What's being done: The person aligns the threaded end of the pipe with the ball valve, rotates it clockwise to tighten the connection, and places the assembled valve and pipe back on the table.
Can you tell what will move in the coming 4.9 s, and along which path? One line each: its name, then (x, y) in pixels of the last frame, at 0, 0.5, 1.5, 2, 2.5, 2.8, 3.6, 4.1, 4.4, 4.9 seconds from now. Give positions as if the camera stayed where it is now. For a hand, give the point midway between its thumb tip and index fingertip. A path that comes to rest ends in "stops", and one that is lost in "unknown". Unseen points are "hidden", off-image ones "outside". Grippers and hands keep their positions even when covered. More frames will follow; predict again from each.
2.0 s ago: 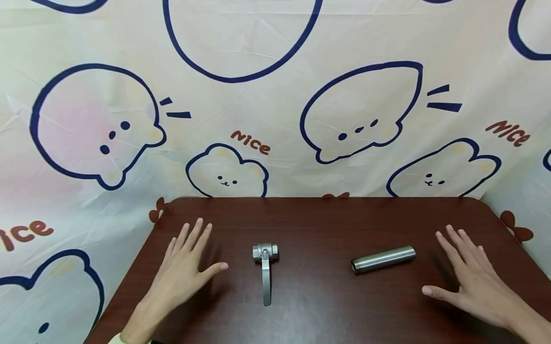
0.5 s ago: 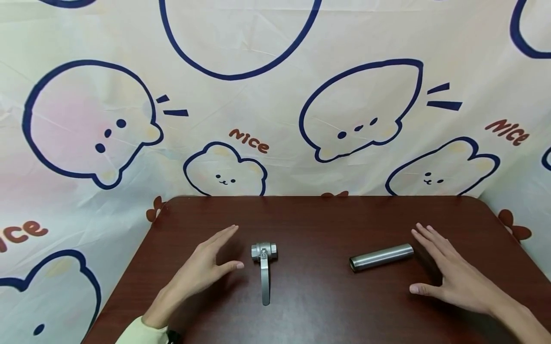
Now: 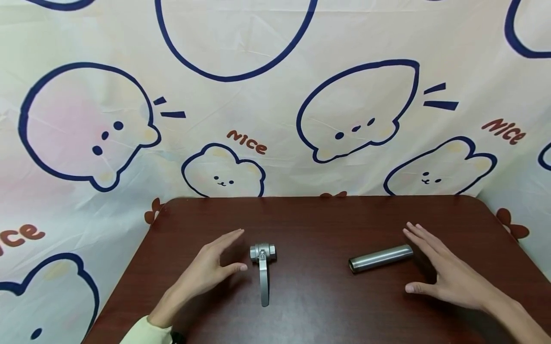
steel ball valve with lever handle: (263, 255) (263, 255) (263, 255) (263, 255) (262, 255) (262, 255) (262, 256) (261, 254) (262, 250) (271, 244)
threaded steel pipe: (381, 258) (381, 258) (381, 258) (381, 258) (381, 258) (379, 259) (379, 259) (377, 253) (377, 251) (374, 247)
left hand: (240, 248) (244, 248) (254, 250) (256, 251) (258, 253) (258, 253) (259, 253) (257, 250) (258, 247) (267, 242)
right hand: (398, 257) (389, 255) (375, 255) (369, 258) (366, 259) (365, 259) (364, 260) (363, 253) stops

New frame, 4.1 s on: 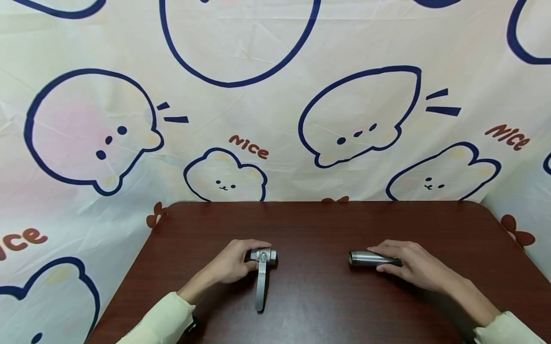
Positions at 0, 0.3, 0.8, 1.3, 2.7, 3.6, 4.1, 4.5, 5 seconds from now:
steel ball valve with lever handle: (263, 259) (264, 255) (272, 249) (282, 248) (293, 244) (299, 242) (297, 239) stops
threaded steel pipe: (380, 259) (379, 256) (376, 253) (368, 255) (355, 248) (349, 244) (345, 241) stops
left hand: (258, 255) (260, 251) (268, 246) (278, 245) (289, 241) (294, 237) stops
right hand: (366, 259) (365, 256) (364, 255) (357, 256) (342, 249) (336, 245) (332, 242) stops

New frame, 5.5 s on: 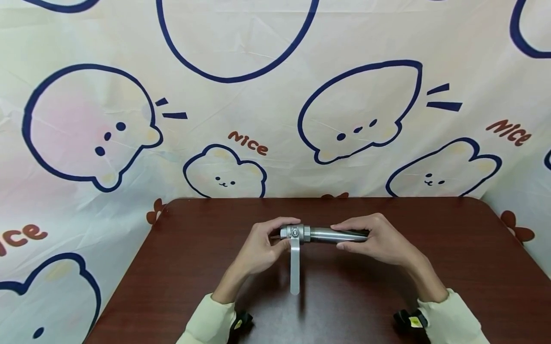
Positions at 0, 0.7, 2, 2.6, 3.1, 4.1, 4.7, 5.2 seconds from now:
right hand: (328, 238) (329, 239) (333, 236) (334, 232) (334, 233) (338, 230) stops

